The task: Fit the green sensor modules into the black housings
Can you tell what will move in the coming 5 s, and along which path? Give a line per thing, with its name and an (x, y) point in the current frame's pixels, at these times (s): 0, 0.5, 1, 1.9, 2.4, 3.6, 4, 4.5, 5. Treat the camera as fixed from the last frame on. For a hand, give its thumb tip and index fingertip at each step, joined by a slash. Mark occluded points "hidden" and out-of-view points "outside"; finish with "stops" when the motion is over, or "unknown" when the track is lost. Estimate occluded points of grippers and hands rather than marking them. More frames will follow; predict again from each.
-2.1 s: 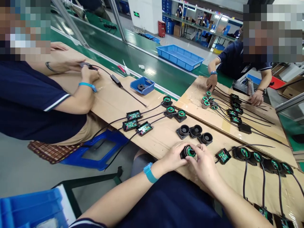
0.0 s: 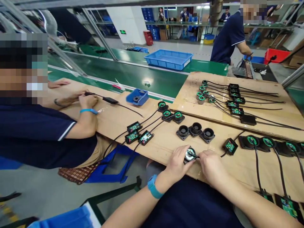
green sensor module with cable: (190, 154) (153, 142) (221, 101) hidden hidden (266, 137) stops
black square housing: (188, 157) (166, 136) (237, 109) hidden hidden (262, 139) stops
green sensor module with cable: hidden hidden hidden hidden hidden hidden (200, 94) (205, 101) (226, 138)
black housing with green sensor and cable: (250, 142) (250, 142) (250, 142) (250, 142) (260, 142) (282, 144) stops
left hand: (193, 160)/(191, 146) (173, 146)/(170, 139) (240, 123)/(235, 107) (241, 148)/(254, 136) (256, 148)/(262, 139) (196, 136)/(191, 122) (187, 135)/(182, 124) (189, 137)/(183, 125) (191, 141)/(184, 131)
right hand: (199, 156)/(199, 162) (192, 173)/(196, 139) outside (242, 217)/(251, 196) (271, 198)/(260, 179) (259, 159)/(261, 145) (198, 97)/(206, 97) (202, 102)/(208, 102) (221, 151)/(213, 136)

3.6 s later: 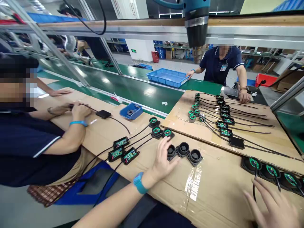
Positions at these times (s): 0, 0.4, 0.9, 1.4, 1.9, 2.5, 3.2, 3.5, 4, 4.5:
green sensor module with cable: hidden (190, 113) (194, 121) (196, 172) (168, 165) (164, 166) (165, 166) (163, 166) (166, 167) (169, 165)
black square housing: (171, 151) (172, 151) (172, 151) (171, 155) (168, 164) (167, 166) (166, 167) (165, 167) (168, 168) (169, 165)
left hand: (180, 158)/(175, 143) (173, 156)/(169, 143) (175, 158)/(170, 145) (176, 164)/(170, 152) (169, 173)/(169, 157) (166, 174)/(167, 159) (168, 173)/(167, 159) (166, 173)/(166, 160) (171, 179)/(167, 157) (138, 168)/(149, 154)
right hand: (245, 192)/(247, 174) (189, 115)/(197, 115) (191, 122)/(197, 121) (193, 185)/(187, 167) (171, 170)/(169, 153) (166, 170)/(165, 158) (166, 176)/(172, 157) (164, 169)/(167, 160) (163, 171)/(166, 162) (162, 171)/(166, 162)

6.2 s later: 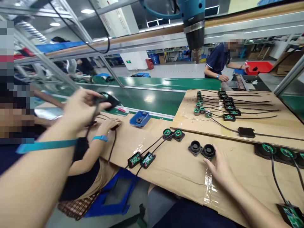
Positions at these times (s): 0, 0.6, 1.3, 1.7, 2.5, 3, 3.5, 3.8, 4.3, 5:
green sensor module with cable: (104, 98) (153, 123) (154, 123) (154, 123) (154, 123) (154, 123) (154, 123) (154, 123) (154, 123) hidden
black square housing: (110, 100) (155, 126) stops
green sensor module with cable: (208, 115) (208, 115) (214, 121) (212, 163) (194, 166) (192, 166) (193, 165) (196, 164) (196, 166) (237, 148)
black square housing: (209, 151) (209, 151) (205, 148) (194, 168) (190, 169) (190, 170) (190, 168) (193, 167) (197, 170) (234, 150)
left hand: (110, 104)/(100, 96) (155, 126)/(152, 122) (213, 157)/(205, 144) (196, 176)/(196, 155) (193, 173)/(194, 157) (197, 176)/(193, 157) (200, 188)/(177, 153) (201, 189)/(184, 156) (198, 172)/(196, 163) (232, 151)/(231, 147)
right hand: (206, 158)/(212, 144) (208, 124)/(211, 122) (208, 123)/(213, 118) (213, 170)/(213, 155) (194, 170)/(190, 160) (192, 175)/(191, 161) (194, 171)/(194, 162) (195, 170)/(193, 162) (238, 178)/(228, 163) outside/(263, 215)

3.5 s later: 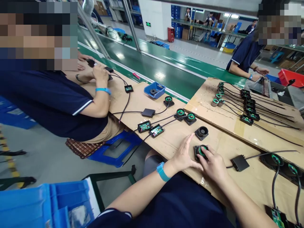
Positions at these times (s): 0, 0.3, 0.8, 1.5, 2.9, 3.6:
green sensor module with cable: (203, 151) (205, 151) (205, 153) (251, 151) (297, 173) (289, 170)
black square housing: (199, 153) (201, 152) (201, 155) (240, 151) (276, 168) (276, 168)
left hand: (203, 171)/(192, 135) (203, 173)/(197, 139) (203, 158)/(205, 150) (241, 152)/(241, 148) (279, 195)/(295, 185) outside
right hand: (203, 156)/(204, 149) (202, 155)/(202, 148) (240, 176)/(234, 161) (249, 221)/(252, 211) outside outside

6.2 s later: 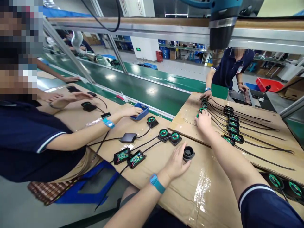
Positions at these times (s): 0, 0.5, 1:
green sensor module with cable: (199, 116) (198, 119) (193, 137)
black square housing: (188, 153) (190, 159) (177, 162)
left hand: (190, 160)/(187, 143) (194, 163)/(192, 154) (180, 168)/(177, 156)
right hand: (196, 118)/(199, 116) (196, 120)/(198, 120) (188, 143)/(189, 136)

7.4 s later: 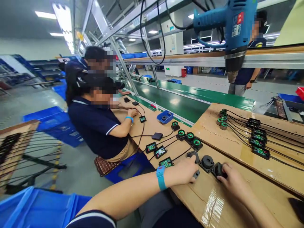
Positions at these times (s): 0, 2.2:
bunch of black housings: (193, 162) (192, 169)
left hand: (193, 185)/(191, 174) (192, 162)/(193, 158)

